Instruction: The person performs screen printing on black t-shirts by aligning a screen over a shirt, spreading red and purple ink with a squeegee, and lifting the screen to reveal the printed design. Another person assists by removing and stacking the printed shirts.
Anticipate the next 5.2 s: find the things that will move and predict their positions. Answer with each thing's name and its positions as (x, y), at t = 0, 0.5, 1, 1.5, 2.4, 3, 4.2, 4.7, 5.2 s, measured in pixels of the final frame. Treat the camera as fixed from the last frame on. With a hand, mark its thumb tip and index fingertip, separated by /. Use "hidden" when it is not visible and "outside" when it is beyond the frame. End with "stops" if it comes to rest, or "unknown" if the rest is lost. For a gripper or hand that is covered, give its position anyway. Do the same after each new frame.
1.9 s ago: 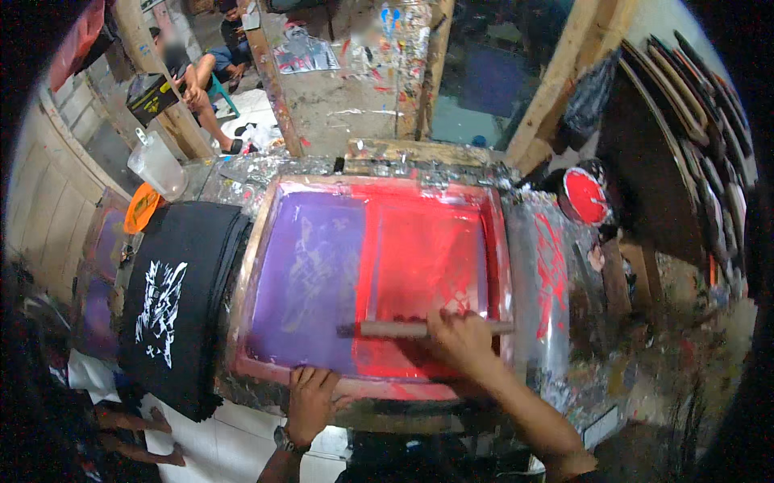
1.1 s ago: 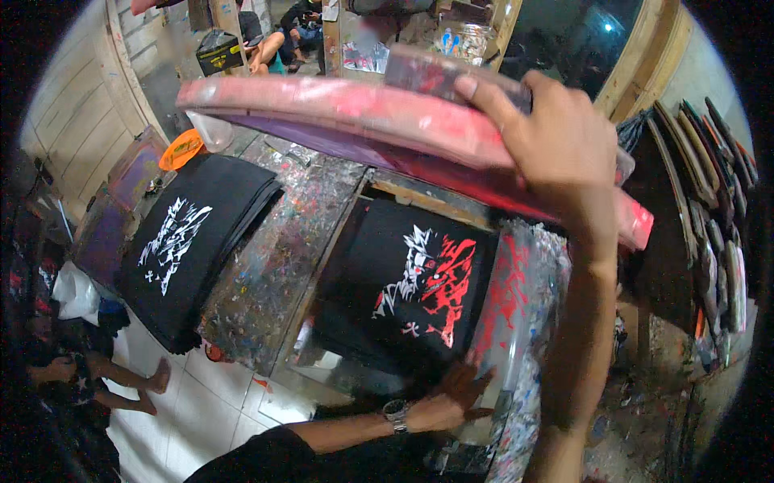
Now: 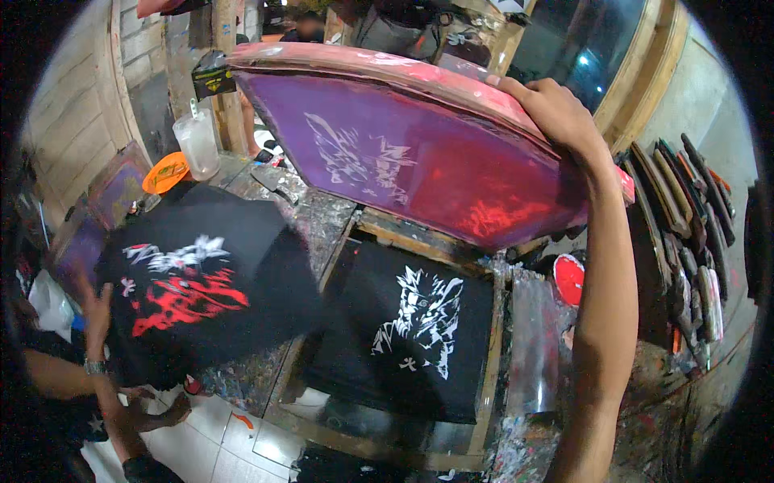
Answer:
wooden printing screen with purple and red mesh: (426, 157) (460, 176) (470, 168) (472, 164) (460, 159) (459, 160) (371, 313) (377, 310) (377, 310)
wooden squeegee: (498, 82) (517, 108) (516, 100) (501, 82) hidden hidden (412, 360) (420, 308) (434, 307)
clear film with red design: (535, 342) (533, 344) (452, 335) (450, 338) (523, 342) stops
black printed shirt panel: (203, 290) (162, 285) hidden hidden hidden hidden hidden hidden hidden
black printed shirt panel: (402, 328) (402, 328) (422, 326) (416, 327) (412, 326) (408, 329) hidden hidden hidden
left hand: (102, 284)/(84, 268) (509, 422)/(526, 397) (399, 392)/(401, 352) (392, 391)/(392, 354) (356, 362)/(367, 326) (352, 360)/(367, 324) (326, 407)/(314, 384) (397, 308)/(389, 280) (409, 311)/(395, 290)
right hand: (493, 80)/(521, 105) (498, 95)/(529, 119) (492, 80)/(516, 91) (509, 78)/(521, 92) (502, 65)/(500, 70) (502, 64)/(502, 71) (409, 366)/(408, 350) (427, 311)/(435, 301) (459, 326)/(469, 313)

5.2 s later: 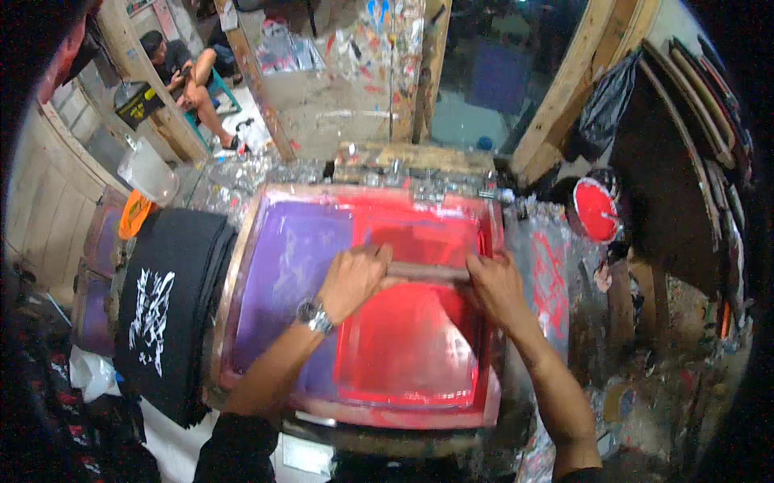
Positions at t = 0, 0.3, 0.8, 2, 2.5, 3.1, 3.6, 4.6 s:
wooden printing screen with purple and red mesh: (360, 302) (365, 305) (359, 315) (359, 103) (343, 101) (390, 91) stops
wooden squeegee: (426, 273) (409, 394) (417, 402) outside outside outside outside hidden
clear film with red design: (544, 284) (544, 284) (544, 284) (544, 284) (488, 309) (556, 325) stops
black printed shirt panel: hidden hidden hidden (294, 318) (164, 309) stops
black printed shirt panel: hidden hidden hidden (361, 406) (361, 406) (413, 320) stops
left hand: (396, 285)/(374, 265) (371, 411)/(359, 390) (297, 399)/(258, 376) (214, 349)/(185, 319) (411, 411)/(418, 381) (389, 374)/(380, 332) stops
right hand: (462, 287)/(470, 270) (453, 404)/(466, 395) (391, 414)/(441, 390) outside outside outside outside outside

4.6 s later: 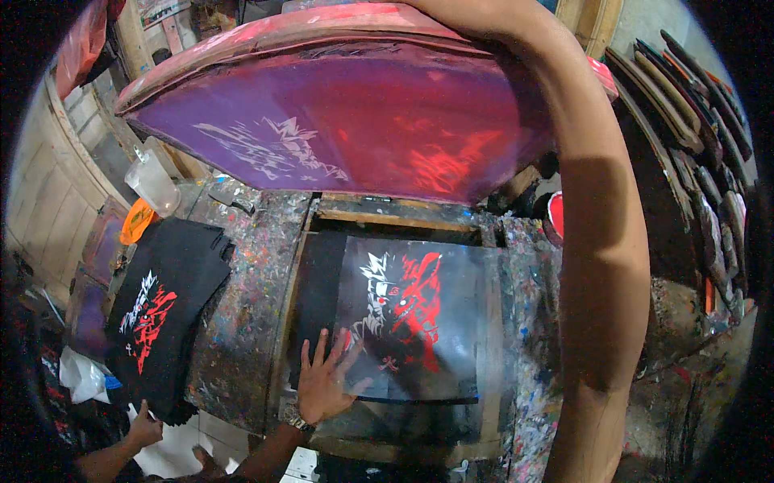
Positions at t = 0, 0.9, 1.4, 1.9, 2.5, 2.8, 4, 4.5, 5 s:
wooden printing screen with purple and red mesh: (363, 115) (331, 254) (345, 304) (342, 310) (332, 310) (298, 197) (346, 113) (356, 121) (363, 105)
wooden squeegee: hidden (400, 208) (405, 377) (410, 270) (404, 382) (401, 109) (396, 3) (397, 11) outside
clear film with red design: (420, 318) (420, 318) (420, 318) (420, 318) (420, 318) (420, 318) (420, 318) (514, 299) (425, 320)
black printed shirt panel: (387, 316) (326, 423) (326, 423) (326, 423) (326, 423) (326, 423) (170, 318) stops
left hand: (372, 382)/(361, 342) (263, 304)/(230, 258) (325, 412)/(308, 393) (320, 420)/(306, 399) (295, 390)/(270, 368) (468, 404)/(457, 375) (94, 340)/(79, 323) (524, 408)/(539, 377) (386, 385)/(378, 346)
right hand: outside (356, 225)/(431, 199) (405, 379)/(402, 364) (395, 277)/(414, 260) (369, 392)/(419, 368) (354, 135)/(452, 125) (379, 2)/(448, 26) (367, 11)/(428, 25) outside/(423, 3)

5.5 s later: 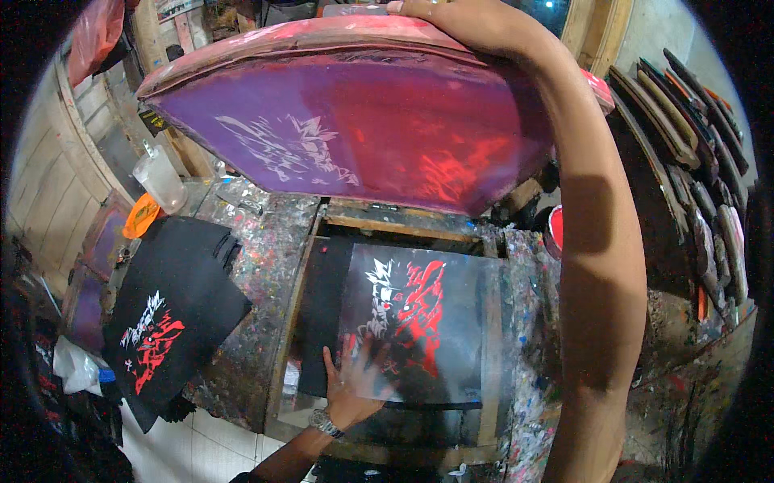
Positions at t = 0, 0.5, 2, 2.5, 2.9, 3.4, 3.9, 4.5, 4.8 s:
wooden printing screen with purple and red mesh: (369, 121) (370, 115) (349, 243) (348, 311) (336, 306) (344, 312) (352, 312) (355, 312) (337, 307)
wooden squeegee: (405, 11) hidden (436, 200) (399, 386) (406, 285) (405, 241) (424, 228) (402, 395) (401, 361)
black printed shirt panel: (387, 320) (390, 319) (391, 350) hidden hidden hidden hidden hidden hidden
left hand: (394, 387)/(384, 349) (344, 355)/(347, 316) (259, 294)/(233, 254) (316, 411)/(298, 392) (314, 414)/(298, 394) (314, 424)/(300, 404) (312, 420)/(300, 398) (310, 413)/(293, 393) (283, 376)/(261, 350)
right hand: (403, 3)/(433, 18) outside/(419, 10) (367, 205)/(432, 188) (396, 386)/(391, 373) (403, 291)/(411, 277) (388, 258)/(404, 234) (406, 240)/(421, 222) (380, 402)/(397, 387) (374, 372)/(430, 359)

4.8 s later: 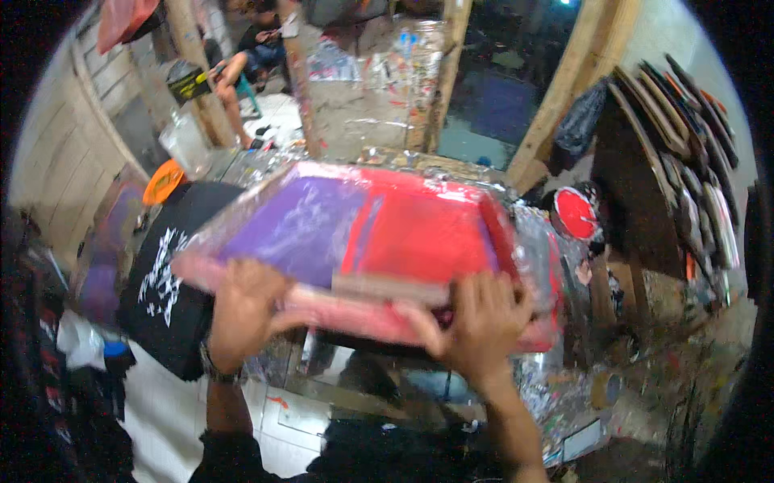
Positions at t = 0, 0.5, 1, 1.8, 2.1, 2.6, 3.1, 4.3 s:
wooden printing screen with purple and red mesh: (369, 248) (410, 109) (390, 96) (418, 105) (415, 94) (414, 91) (411, 94) (362, 265)
wooden squeegee: (429, 293) (451, 36) (447, 16) (452, 29) (444, 16) hidden hidden (388, 323)
clear film with red design: (541, 266) (541, 266) (541, 266) (515, 287) (442, 280) (525, 272) stops
black printed shirt panel: hidden (402, 281) (256, 294) (189, 264) (189, 264) (189, 264) (189, 264) hidden
left hand: (309, 322)/(288, 296) (350, 360)/(352, 349) (170, 305)/(154, 274) (488, 363)/(491, 333) (404, 358)/(393, 325) (403, 356)/(390, 323) (377, 362)/(362, 324) (324, 370)/(310, 344)
right hand: (404, 305)/(455, 292) (433, 30)/(479, 50) (427, 11)/(471, 34) (426, 21)/(460, 30) (423, 8)/(449, 13) outside/(459, 13) outside/(427, 0) (377, 329)/(379, 316)

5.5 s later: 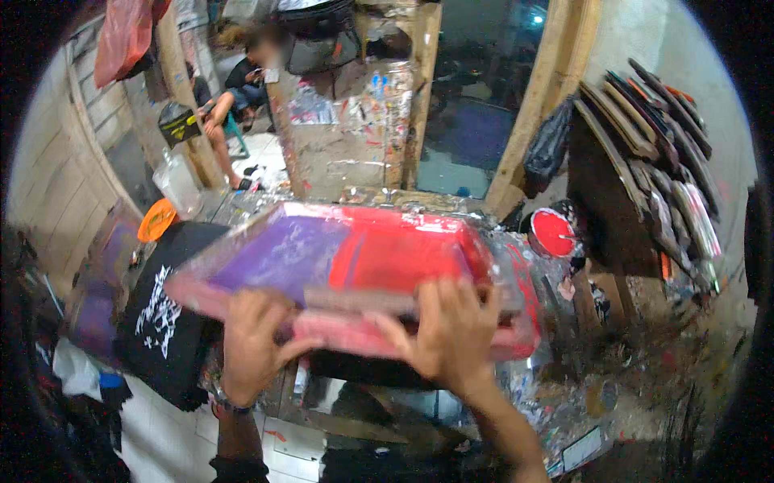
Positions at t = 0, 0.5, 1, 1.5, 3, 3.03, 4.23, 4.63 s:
wooden printing screen with purple and red mesh: (357, 272) (376, 155) (356, 142) (373, 137) (379, 140) (381, 139) (394, 138) (377, 145)
wooden squeegee: (405, 303) (411, 82) (408, 59) (411, 54) (405, 59) (407, 57) hidden (413, 69)
clear film with red design: (522, 284) (522, 284) (522, 284) (522, 284) (522, 284) (522, 284) (522, 284) (476, 296)
black printed shirt panel: hidden (389, 313) (246, 309) (184, 296) (184, 296) (184, 296) hidden hidden
left hand: (324, 349)/(299, 324) (341, 388)/(351, 375) (179, 331)/(158, 295) (378, 298)/(367, 273) (374, 380)/(367, 343) (374, 382)/(367, 346) (372, 386)/(364, 350) (447, 345)/(449, 308)
right hand: (382, 316)/(429, 299) (393, 80)/(443, 92) (405, 56)/(450, 82) (405, 58)/(439, 66) (389, 62)/(422, 60) (389, 60)/(422, 58) (392, 40)/(405, 43) (396, 74)/(435, 78)

